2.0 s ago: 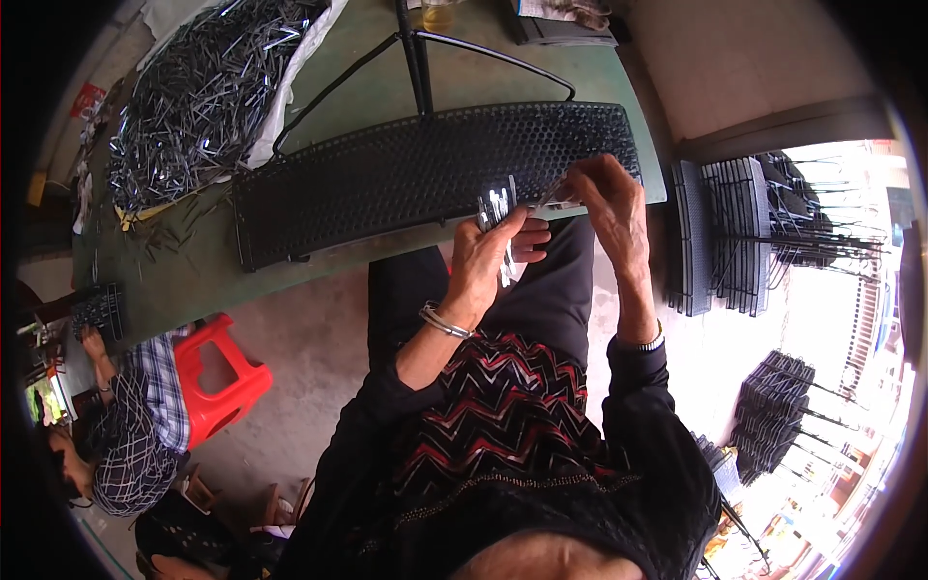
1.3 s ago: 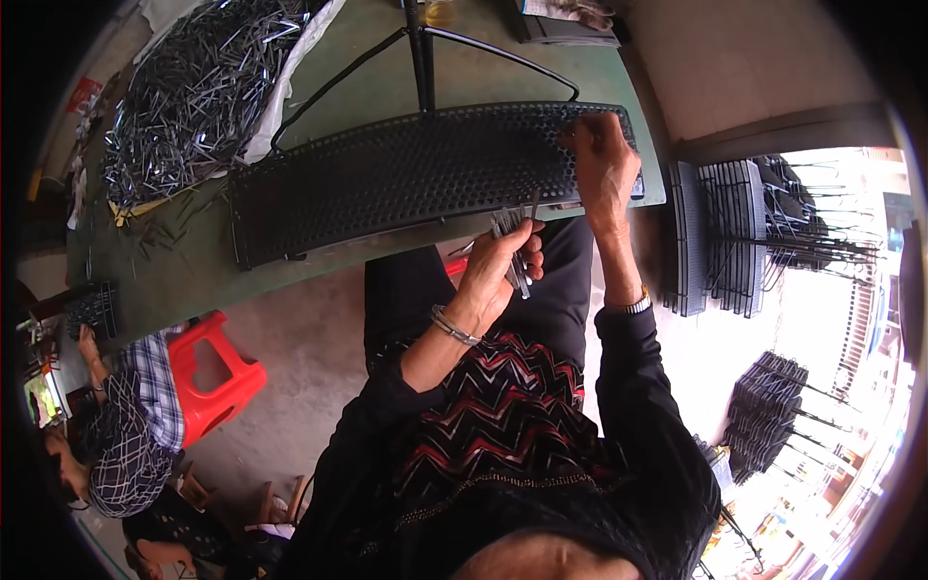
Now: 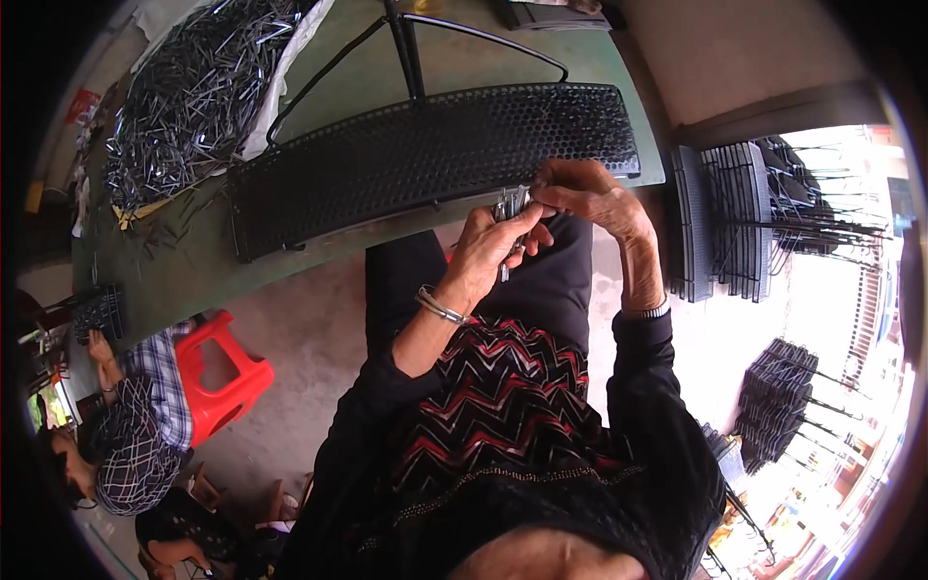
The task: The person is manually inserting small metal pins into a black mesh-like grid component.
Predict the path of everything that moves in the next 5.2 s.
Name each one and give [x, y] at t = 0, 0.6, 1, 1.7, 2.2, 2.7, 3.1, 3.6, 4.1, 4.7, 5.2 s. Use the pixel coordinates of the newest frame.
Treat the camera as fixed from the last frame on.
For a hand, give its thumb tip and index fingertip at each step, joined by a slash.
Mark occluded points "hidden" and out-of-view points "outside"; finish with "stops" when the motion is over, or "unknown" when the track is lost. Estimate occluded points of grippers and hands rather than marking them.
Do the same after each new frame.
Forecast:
small metal pin: [528, 196] [574, 143] [579, 127] hidden hidden hidden hidden hidden hidden hidden hidden
small metal pin: hidden hidden hidden hidden hidden hidden [539, 199] [543, 201] [593, 149] [590, 151] hidden
left hand: [538, 205]/[546, 216] [527, 191]/[541, 200] [525, 192]/[540, 203] [521, 193]/[534, 207] [519, 192]/[536, 203] [531, 197]/[545, 209] [543, 208]/[552, 217] [548, 215]/[555, 224] [531, 195]/[546, 204] [524, 195]/[541, 198] [524, 200]/[539, 209]
right hand: [543, 193]/[542, 195] [595, 138]/[590, 139] [591, 109]/[592, 107] [577, 111]/[578, 106] [570, 115]/[573, 107] [544, 195]/[539, 188] [558, 195]/[552, 192] [561, 202]/[556, 203] [614, 130]/[614, 127] [606, 130]/[607, 125] [595, 126]/[596, 121]

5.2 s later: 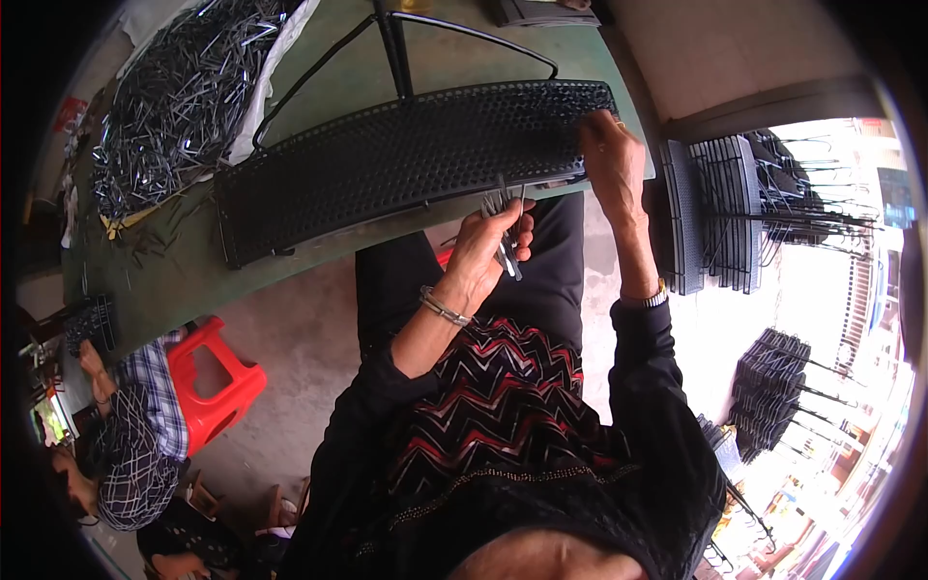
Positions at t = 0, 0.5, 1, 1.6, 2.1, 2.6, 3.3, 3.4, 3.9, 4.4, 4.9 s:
small metal pin: hidden hidden hidden hidden [543, 196] [568, 129] [565, 132] [565, 131] hidden hidden hidden
left hand: [515, 198]/[530, 207] [523, 198]/[541, 208] [522, 195]/[534, 207] [538, 202]/[543, 207] [537, 200]/[543, 209] [521, 190]/[529, 199] stops
right hand: [585, 123]/[586, 118] [575, 124]/[575, 119] [579, 124]/[582, 119] [545, 191]/[538, 194] [556, 182]/[547, 181] [588, 127]/[584, 124] [574, 109]/[573, 105] [571, 108]/[570, 104] [567, 108]/[564, 99] [554, 109]/[555, 99] [546, 144]/[541, 132]

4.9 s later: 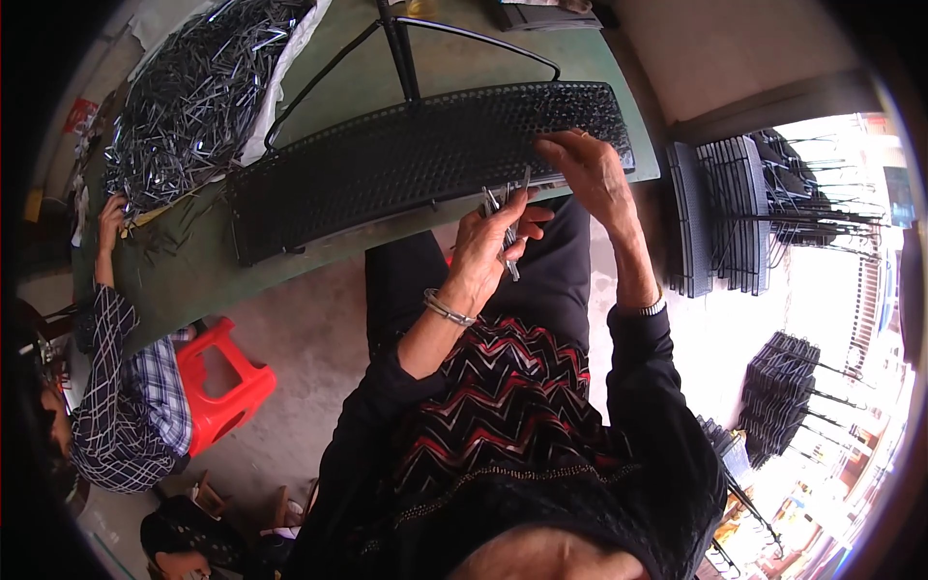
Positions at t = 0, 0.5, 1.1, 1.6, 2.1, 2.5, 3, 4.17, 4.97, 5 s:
small metal pin: hidden hidden hidden hidden hidden hidden [545, 189] [608, 160] stops
left hand: [520, 190]/[535, 196] [531, 195]/[543, 202] [520, 187]/[532, 196] [523, 189]/[537, 202] [527, 194]/[539, 207] [529, 193]/[543, 208] [543, 205]/[550, 222] [525, 199]/[543, 208] stops
right hand: [550, 144]/[545, 133] [547, 187]/[543, 189] [592, 126]/[592, 123] [575, 120]/[576, 114] [568, 119]/[567, 112] [572, 134]/[574, 122] [554, 192]/[552, 195] [595, 134]/[595, 126] [586, 137]/[586, 127] [587, 137]/[586, 127]

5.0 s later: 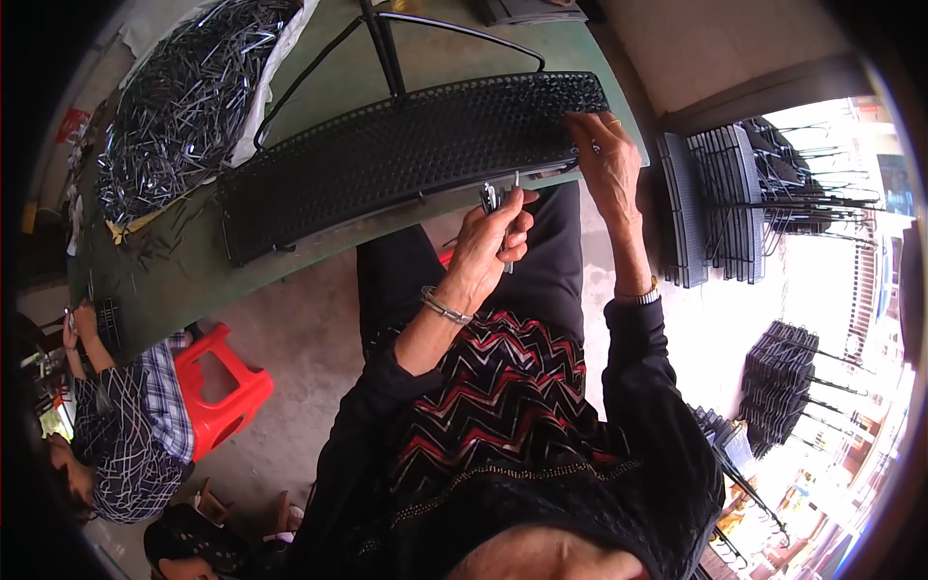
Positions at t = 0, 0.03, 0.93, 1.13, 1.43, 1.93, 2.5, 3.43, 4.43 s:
left hand: [515, 190]/[532, 201] [516, 191]/[532, 201] [521, 195]/[539, 205] [521, 195]/[538, 205] [522, 195]/[540, 206] [529, 199]/[547, 211] [545, 204]/[555, 217] [528, 198]/[543, 215] [531, 203]/[546, 217]
right hand: [573, 127]/[573, 117] [574, 127]/[573, 117] [568, 122]/[574, 110] [568, 121]/[572, 114] [575, 128]/[579, 124] [579, 134]/[580, 127] [555, 186]/[551, 191] [585, 137]/[586, 131] [573, 143]/[575, 138]

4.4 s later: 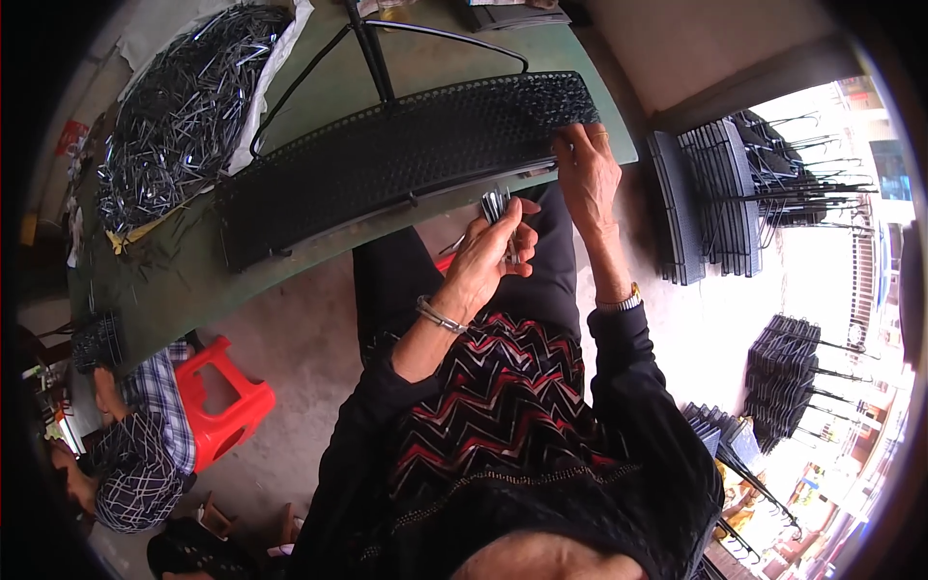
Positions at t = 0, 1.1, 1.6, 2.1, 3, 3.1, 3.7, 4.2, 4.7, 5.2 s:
bundle of metal pins: [500, 217] [493, 214] [488, 205] [474, 192] [475, 193] [472, 192] [466, 191] [459, 190] stops
left hand: [519, 200]/[535, 214] [523, 203]/[530, 217] [514, 196]/[529, 216] [496, 182]/[508, 215] [487, 185]/[509, 191] [487, 184]/[507, 193] [482, 176]/[500, 184] [479, 177]/[493, 180] stops
right hand: [558, 141]/[561, 135] [526, 192]/[527, 198] [520, 176]/[520, 185] [510, 163]/[510, 164] [507, 79]/[512, 79] [505, 81]/[511, 79] [492, 78]/[497, 74] [494, 85]/[499, 80] [484, 163]/[484, 164] [488, 154]/[489, 160]

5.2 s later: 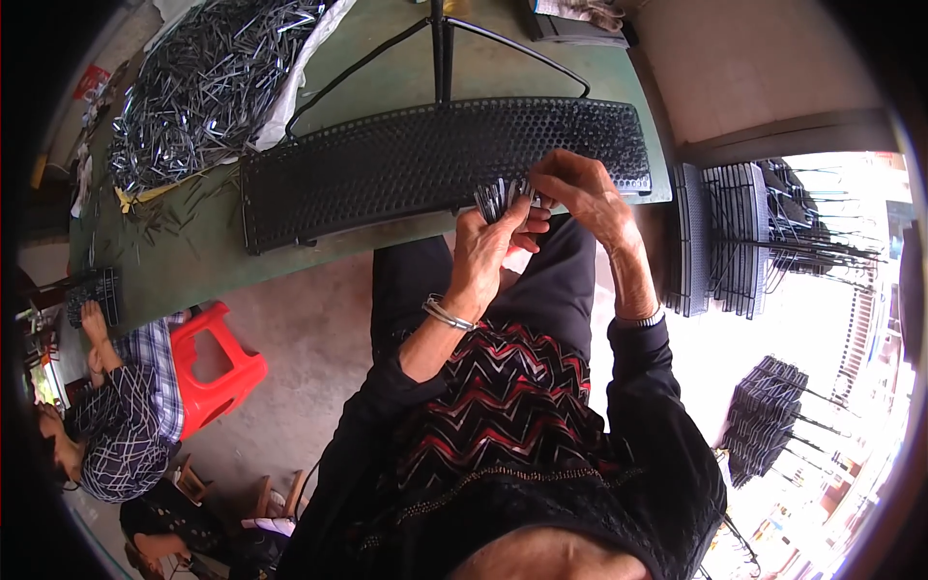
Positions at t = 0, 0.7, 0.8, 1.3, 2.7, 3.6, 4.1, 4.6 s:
left hand: [526, 194]/[537, 203] [520, 195]/[541, 201] [523, 195]/[543, 203] [515, 189]/[534, 206] [514, 188]/[527, 196] [516, 191]/[536, 207] [529, 200]/[545, 222] [512, 192]/[532, 215]
right hand: [540, 177]/[539, 182] [565, 100]/[569, 100] [565, 101]/[569, 101] [547, 104]/[551, 100] [558, 152]/[554, 149] [539, 112]/[539, 101] [536, 193]/[531, 193] [560, 135]/[557, 137]

